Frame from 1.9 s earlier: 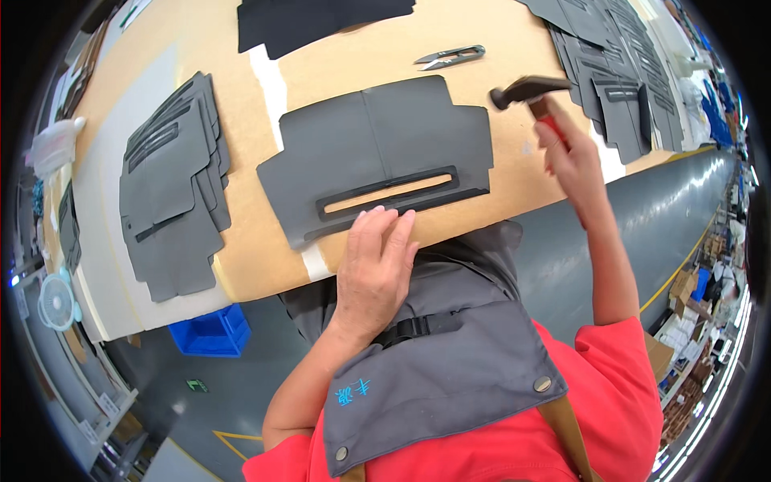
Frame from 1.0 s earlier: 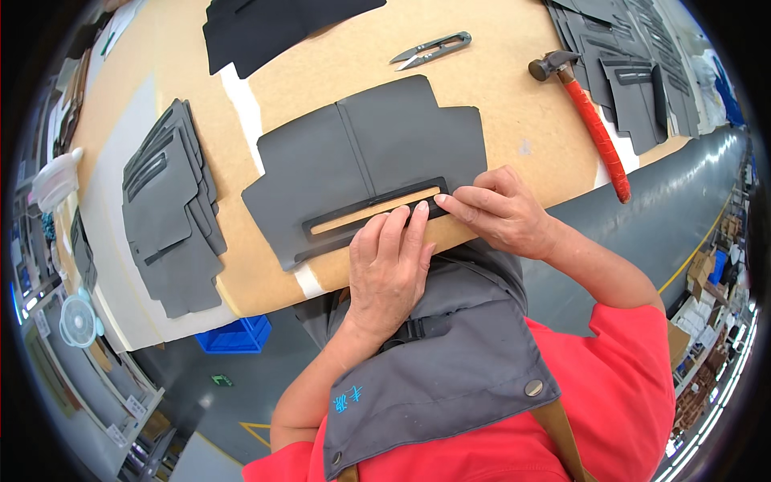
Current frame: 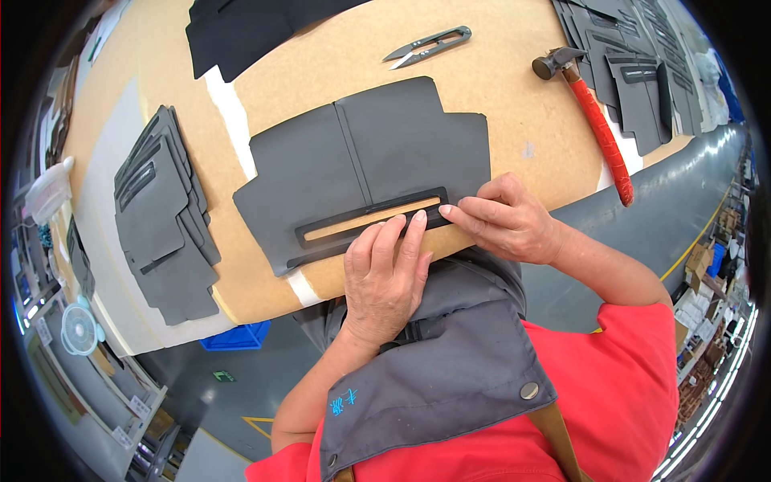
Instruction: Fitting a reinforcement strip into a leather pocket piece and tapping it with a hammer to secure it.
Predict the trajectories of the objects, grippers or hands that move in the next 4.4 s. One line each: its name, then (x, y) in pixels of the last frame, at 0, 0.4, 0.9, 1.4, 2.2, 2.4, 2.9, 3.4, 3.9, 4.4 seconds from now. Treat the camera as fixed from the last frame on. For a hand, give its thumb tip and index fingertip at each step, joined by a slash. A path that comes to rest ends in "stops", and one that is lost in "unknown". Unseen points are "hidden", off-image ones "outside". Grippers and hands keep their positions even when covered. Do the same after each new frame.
red-handled hammer: (590, 111) (590, 111) (590, 111) (593, 98) (529, 97) (570, 103) stops
slotted gray and black leather pocket piece: (359, 166) (367, 165) (374, 161) (375, 160) (378, 161) (385, 160) (366, 166) (332, 95) (288, 40) (293, 14)
left hand: (421, 256)/(421, 217) (371, 253)/(383, 225) (312, 233)/(315, 211) (315, 214)/(310, 185) (310, 190)/(312, 176) (315, 192)/(318, 176) (322, 217)/(307, 190) (230, 173)/(225, 160) (190, 71)/(188, 64) (202, 31)/(200, 27)
right hand: (477, 225)/(447, 210) (493, 155)/(473, 133) (464, 127)/(443, 103) (571, 90)/(584, 79) (503, 94)/(499, 66) (541, 96)/(549, 53) (446, 247)/(440, 248) outside outside outside

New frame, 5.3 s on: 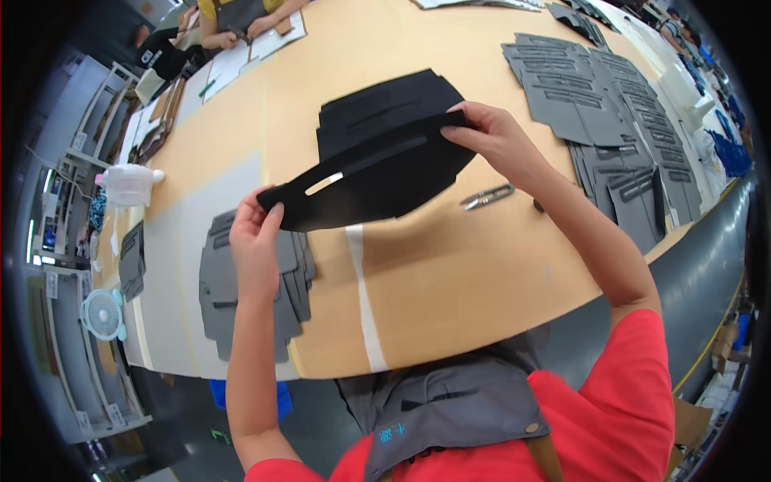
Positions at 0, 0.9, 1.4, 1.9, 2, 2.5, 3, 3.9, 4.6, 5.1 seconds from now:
slotted gray and black leather pocket piece: (373, 176) (405, 265) (406, 266) (406, 266) (407, 266) (411, 264) stops
left hand: (278, 207)/(274, 190) (446, 320)/(449, 304) (445, 321)/(449, 304) (440, 326)/(449, 301) (439, 327)/(449, 301) (440, 329)/(447, 305) (442, 330)/(449, 308) (438, 336)/(456, 308) (436, 336)/(455, 311) (434, 332)/(448, 304)
right hand: (445, 134)/(442, 134) (482, 308)/(461, 293) (486, 314)/(465, 299) (487, 314)/(461, 297) (486, 317)/(463, 297) (487, 320)/(461, 300) (488, 323)/(461, 304) (483, 302)/(466, 284) (488, 305)/(471, 290) (479, 317)/(463, 302)

